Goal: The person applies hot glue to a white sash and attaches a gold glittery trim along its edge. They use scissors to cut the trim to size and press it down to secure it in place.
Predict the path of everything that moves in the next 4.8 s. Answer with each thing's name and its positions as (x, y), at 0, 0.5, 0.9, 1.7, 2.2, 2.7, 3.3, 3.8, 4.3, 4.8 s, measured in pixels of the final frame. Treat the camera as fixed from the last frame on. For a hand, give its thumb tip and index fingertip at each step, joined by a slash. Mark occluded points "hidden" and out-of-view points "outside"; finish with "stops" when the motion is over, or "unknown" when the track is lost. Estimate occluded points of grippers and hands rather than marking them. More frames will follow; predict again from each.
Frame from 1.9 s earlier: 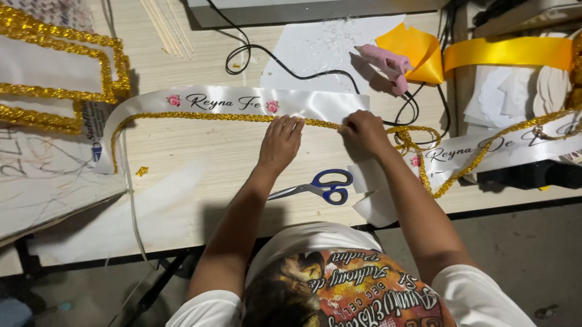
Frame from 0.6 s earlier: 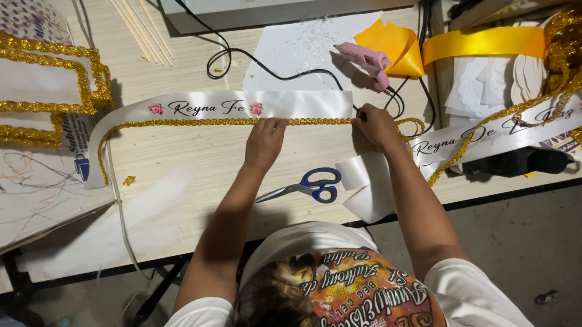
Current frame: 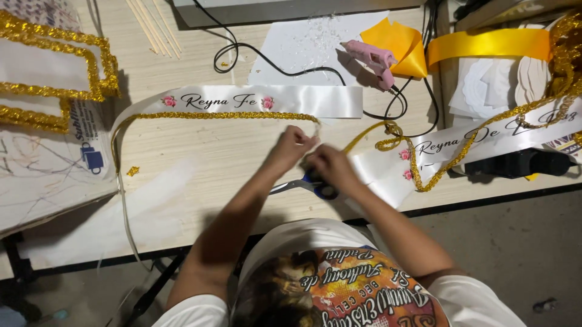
white "Reyna Fe" sash: (230, 101) (230, 101) (230, 101) (230, 101) (230, 101) (230, 101) (224, 111) stops
gold glittery trim: (309, 118) (285, 135) (284, 135) (287, 140) (288, 139) (289, 134) (284, 132) stops
pink hot glue gun: (374, 58) (374, 58) (374, 58) (371, 61) (364, 57) (382, 72) (346, 108) (392, 44) (327, 115) (315, 114)
left hand: (309, 137)/(299, 136) (263, 143)/(259, 139) (269, 139)/(259, 135) (289, 168)/(293, 161) (297, 147)/(292, 136) (294, 140)/(289, 136) (285, 133)/(290, 131) (289, 131)/(289, 130) stops
right hand: (311, 160)/(315, 158) (362, 140)/(375, 127) (295, 203)/(290, 199) (372, 79)/(395, 58) (368, 70)/(371, 57) (381, 88)/(382, 72) (357, 122)/(353, 110) (397, 61)/(403, 39) (336, 125)/(332, 113) (324, 122)/(328, 108)

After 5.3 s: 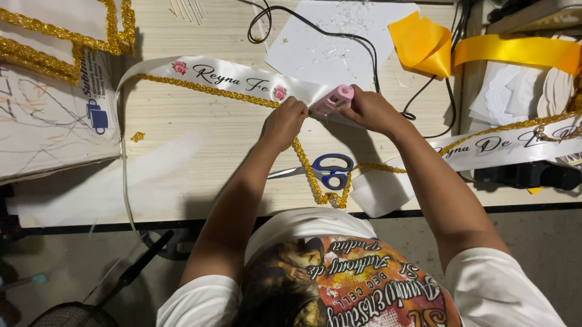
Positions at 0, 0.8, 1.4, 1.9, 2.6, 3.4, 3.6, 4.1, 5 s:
pink hot glue gun: (335, 101) (342, 103) (358, 105) (371, 109) (382, 111) (389, 116) (415, 99) (381, 50) (374, 51)
left hand: (304, 115)/(304, 114) (306, 116)/(304, 113) (305, 116)/(304, 114) (304, 117)/(304, 115) (303, 117)/(304, 116) (303, 118)/(303, 115) (302, 119)/(304, 114) (306, 128)/(303, 113) (270, 137)/(271, 130)
right hand: (339, 111)/(348, 98) (349, 113)/(357, 98) (365, 116)/(372, 104) (379, 119)/(384, 106) (389, 122)/(395, 105) (395, 127)/(404, 115) (413, 116)/(408, 102) (381, 64)/(387, 48) (314, 134)/(309, 127)

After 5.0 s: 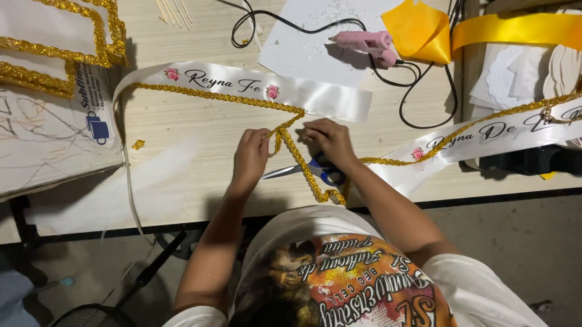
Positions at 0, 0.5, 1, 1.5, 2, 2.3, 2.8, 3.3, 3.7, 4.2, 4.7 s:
gold glittery trim: (293, 120) (304, 118) (311, 114) (313, 117) stops
left hand: (266, 138)/(267, 131) (303, 142)/(304, 133) (294, 122)/(300, 109) (295, 120)/(302, 109) (294, 122)/(303, 108) (294, 121)/(302, 108) (294, 123)/(302, 109) (294, 123)/(300, 109) (294, 123)/(301, 109) (296, 126)/(305, 111) (302, 129)/(307, 114)
right hand: (310, 132)/(304, 126) (311, 121)/(304, 132) (317, 124)/(318, 131) (347, 133)/(347, 135) (370, 123)/(372, 127) (367, 121)/(371, 125) (365, 121)/(373, 122) (361, 123)/(362, 119) (363, 129)/(363, 120) (361, 134)/(359, 119) (380, 129)/(379, 121)

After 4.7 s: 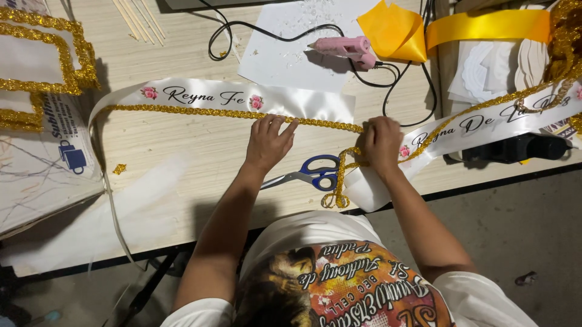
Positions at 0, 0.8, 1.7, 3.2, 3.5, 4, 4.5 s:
left hand: (291, 135)/(295, 121) (291, 136)/(296, 121) (292, 136)/(297, 120) (291, 135)/(295, 119) (295, 137)/(297, 119) (291, 134)/(293, 117) (259, 113)/(257, 104)
right hand: (369, 129)/(367, 121) (314, 140)/(306, 119) (347, 145)/(344, 123) (372, 131)/(365, 127) (329, 140)/(328, 127) (310, 136)/(307, 119) (321, 136)/(316, 117)

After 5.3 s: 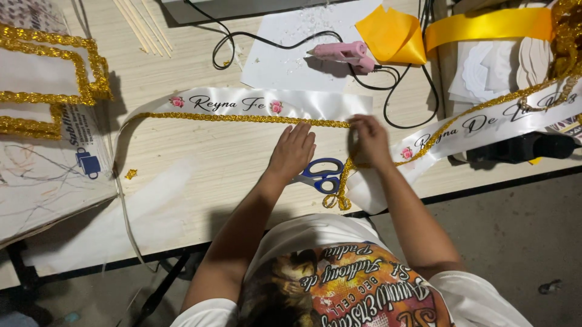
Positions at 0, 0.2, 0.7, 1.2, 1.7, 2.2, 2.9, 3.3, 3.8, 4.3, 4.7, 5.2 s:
white "Reyna Fe" sash: (239, 104) (239, 103) (242, 101) (243, 102) (249, 100) (254, 102) (245, 94) stops
gold glittery trim: (319, 123) (320, 122) (324, 122) (325, 123) (329, 117) (334, 125) (326, 103) (324, 101) (325, 97) (324, 100) (327, 98) (329, 100)
left hand: (314, 146)/(311, 133) (316, 143)/(314, 129) (323, 141)/(324, 122) (318, 142)/(320, 123) (299, 128)/(295, 127) (361, 132)/(363, 136) (344, 107)/(343, 106) (336, 103)/(337, 106) (335, 101)/(338, 103) (339, 104)/(340, 107) (344, 113)/(340, 109) (344, 117)/(340, 113)
right hand: (356, 124)/(353, 117) (388, 114)/(391, 117) (334, 134)/(337, 128) (366, 137)/(370, 136) (383, 118)/(385, 115) (380, 128)/(385, 121) (358, 108)/(361, 100) (360, 106)/(360, 103) (363, 102)/(364, 100) (358, 106)/(360, 105) (361, 104)/(366, 108) (363, 103)/(365, 106)

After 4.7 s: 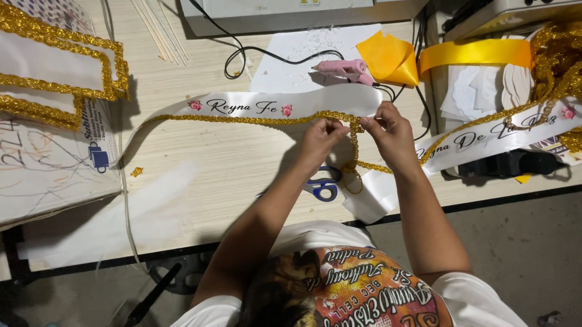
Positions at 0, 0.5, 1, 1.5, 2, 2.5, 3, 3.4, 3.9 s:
white "Reyna Fe" sash: (255, 106) (256, 106) (255, 107) (254, 104) (254, 101) (248, 94) (240, 90) (242, 99) (250, 94)
gold glittery trim: (330, 114) (332, 117) (331, 120) (329, 119) (324, 114) (318, 110) (315, 119) (325, 124) (335, 121)
left hand: (345, 130)/(341, 126) (345, 133)/(341, 129) (345, 129)/(348, 127) (335, 116)/(333, 109) (324, 113)/(321, 106) (288, 104)/(284, 99) (237, 97)/(243, 94) (203, 107)/(209, 101) (190, 90)/(195, 82)
right hand: (361, 121)/(366, 125) (364, 120)/(365, 123) (360, 122)/(360, 123) (355, 125)/(365, 132) (359, 125)/(366, 132) (374, 125)/(380, 129) (381, 131)/(390, 138) (391, 131)/(398, 138) (403, 126)/(411, 133)

